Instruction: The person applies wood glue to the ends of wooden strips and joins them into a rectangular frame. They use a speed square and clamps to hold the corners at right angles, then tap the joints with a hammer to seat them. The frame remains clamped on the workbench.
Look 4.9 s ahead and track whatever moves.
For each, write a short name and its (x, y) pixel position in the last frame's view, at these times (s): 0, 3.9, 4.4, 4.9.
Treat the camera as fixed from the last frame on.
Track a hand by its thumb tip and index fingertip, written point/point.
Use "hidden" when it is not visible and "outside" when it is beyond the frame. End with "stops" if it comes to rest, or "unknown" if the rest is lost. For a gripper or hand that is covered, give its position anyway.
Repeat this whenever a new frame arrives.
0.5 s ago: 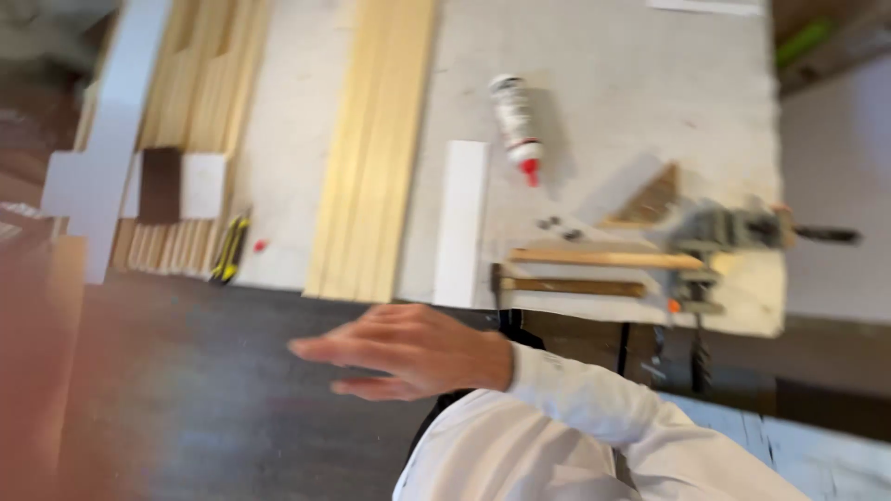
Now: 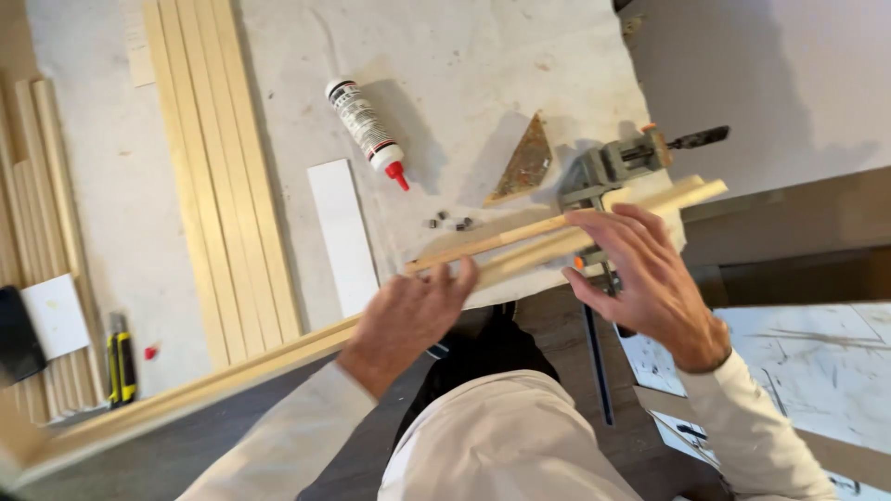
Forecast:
L-shaped wooden frame half: (327, 341) (385, 279) stops
left hand: (449, 281)/(468, 260) (225, 257)/(225, 261) (235, 267)/(233, 279) (240, 271)/(237, 271)
right hand: (566, 271)/(572, 230) (533, 224)/(502, 204) (511, 233)/(475, 218) (497, 249)/(465, 221)

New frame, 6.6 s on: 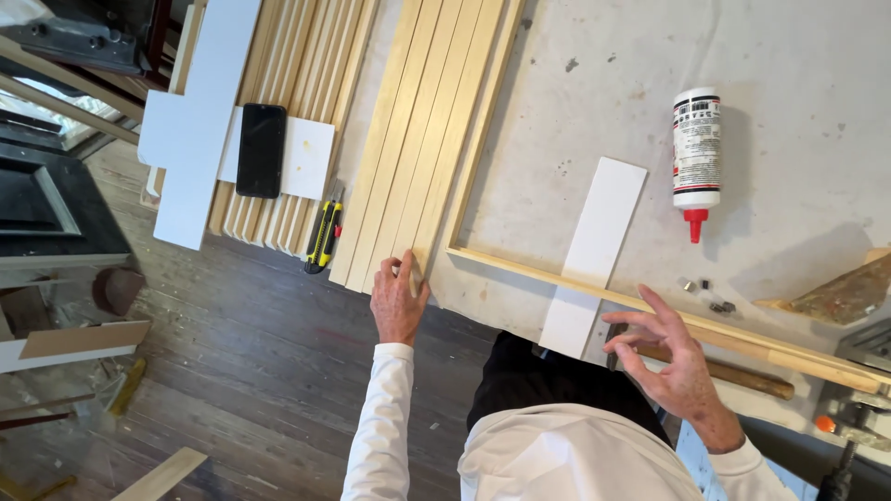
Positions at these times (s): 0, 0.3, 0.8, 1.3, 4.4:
L-shaped wooden frame half: (454, 132) (454, 132) (455, 162) (452, 159) (485, 378)
white glue bottle with red nozzle: (696, 156) (696, 156) (696, 156) (696, 156) outside
left hand: (423, 285)/(409, 254) (419, 288)/(403, 274) (432, 305)/(398, 302) (422, 312)/(395, 311) (325, 497)/(286, 475)
right hand: (622, 349)/(640, 287) (622, 344)/(639, 278) (551, 330)/(545, 261) (484, 259)/(491, 205) outside

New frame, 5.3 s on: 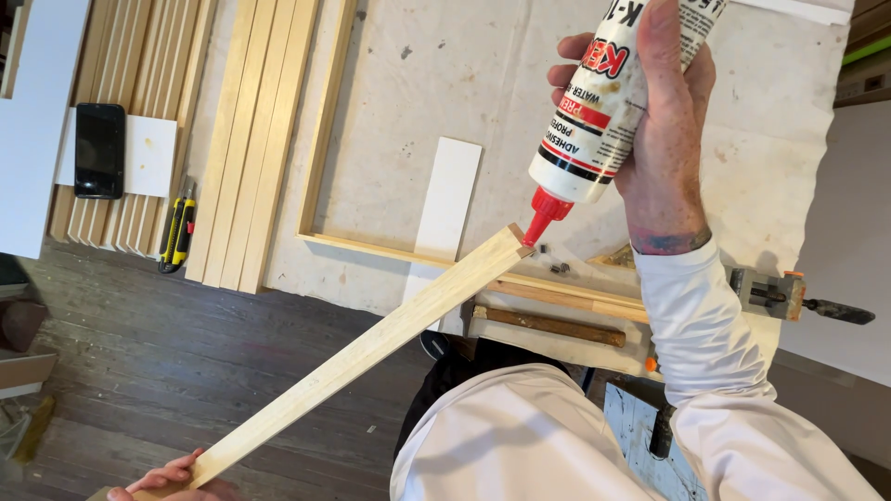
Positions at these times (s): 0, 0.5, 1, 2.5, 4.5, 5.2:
L-shaped wooden frame half: (348, 363) (353, 361) (352, 361) (356, 361) (368, 383) (360, 385)
white glue bottle with red nozzle: (617, 95) (624, 94) (662, 85) (628, 86) (506, 116) (506, 116)
left hand: outside/(158, 485) outside/(155, 482) (165, 491)/(128, 482) (158, 499)/(122, 494) outside outside
right hand: (659, 8)/(614, 34) (661, 5)/(625, 34) (621, 81)/(650, 55) (648, 28)/(613, 47) (531, 200)/(521, 140) (511, 293)/(503, 239)

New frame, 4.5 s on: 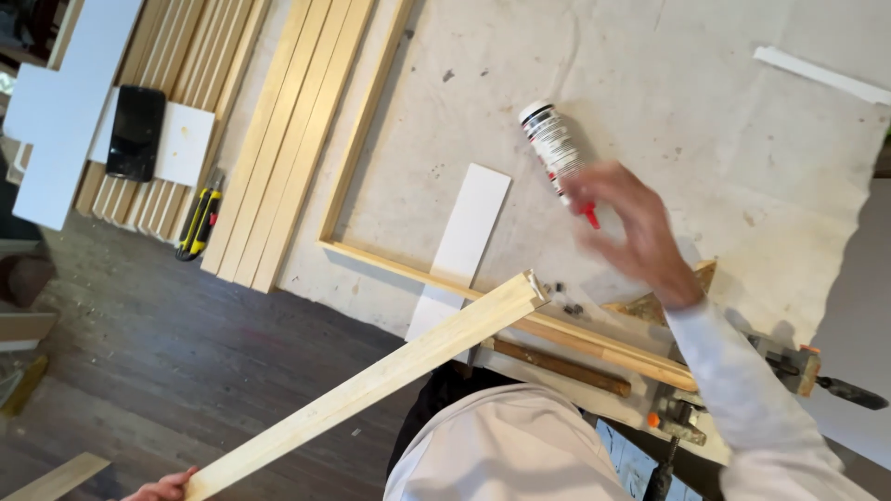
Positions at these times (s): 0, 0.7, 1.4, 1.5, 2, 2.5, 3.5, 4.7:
L-shaped wooden frame half: (365, 387) (358, 390) (353, 383) (358, 390) (360, 385) (354, 379) (348, 374) (344, 373)
left hand: outside/(151, 492) outside/(96, 493) (112, 500)/(114, 482) outside/(124, 481) (98, 498)/(136, 477) (93, 500)/(129, 481) outside/(128, 483) outside/(126, 482)
right hand: (567, 239)/(564, 177) (545, 338)/(543, 282) (620, 427)/(539, 290) (634, 437)/(542, 295) (643, 438)/(541, 291) (662, 440)/(544, 296) (703, 450)/(556, 318) (660, 476)/(525, 313)

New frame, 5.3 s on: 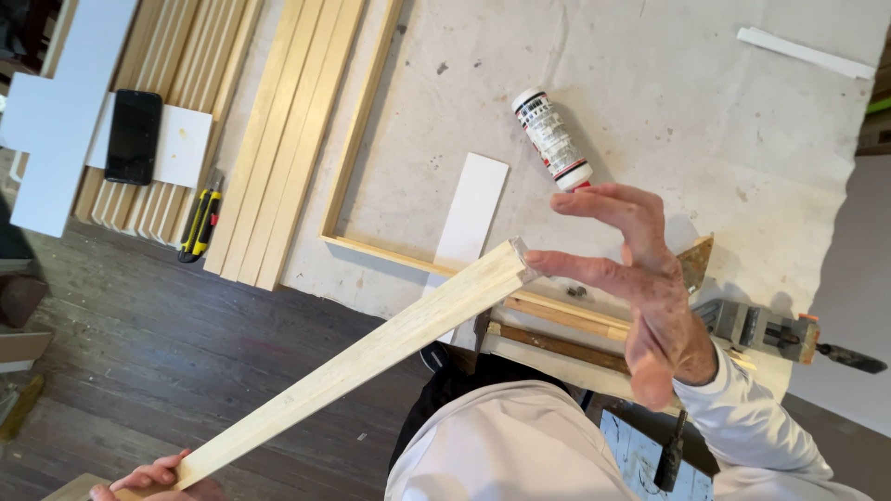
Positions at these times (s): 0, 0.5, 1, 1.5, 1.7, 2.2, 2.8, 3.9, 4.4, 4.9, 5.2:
right hand: (659, 414)/(529, 272) (682, 408)/(539, 279) (660, 400)/(529, 269) (655, 355)/(526, 244) (674, 371)/(531, 255) (684, 370)/(535, 259) (676, 343)/(520, 238) (745, 359)/(556, 267) (718, 342)/(540, 254) (717, 346)/(532, 251) (735, 351)/(541, 257)

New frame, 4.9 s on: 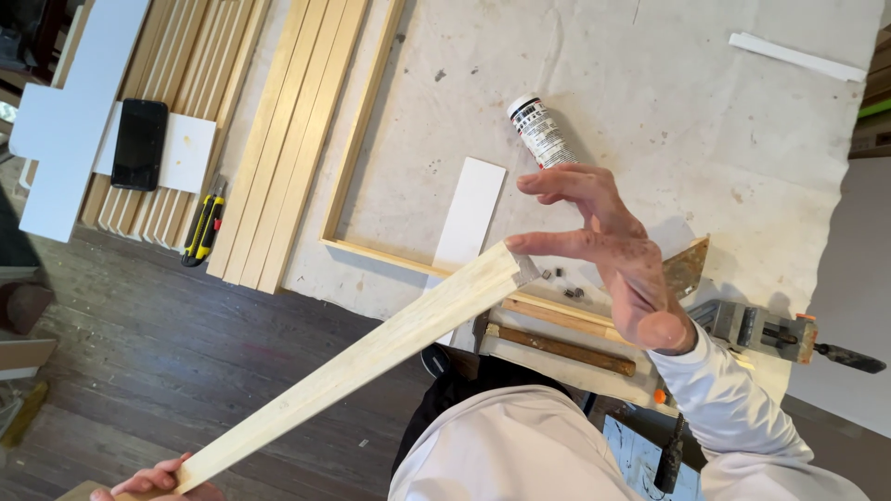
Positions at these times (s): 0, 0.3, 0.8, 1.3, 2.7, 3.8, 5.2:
L-shaped wooden frame half: (352, 370) (353, 366) (342, 335) (151, 349) outside (224, 471) (208, 489)
white glue bottle with red nozzle: (544, 141) (544, 141) (544, 141) (544, 141) (544, 141) (544, 141) (513, 131)
left hand: outside/(140, 486) outside/(141, 486) outside/(141, 490) outside outside (268, 426)/(270, 417) (307, 393)/(305, 399)
right hand: (692, 336)/(520, 250) (710, 341)/(528, 256) (585, 319)/(570, 203) unknown

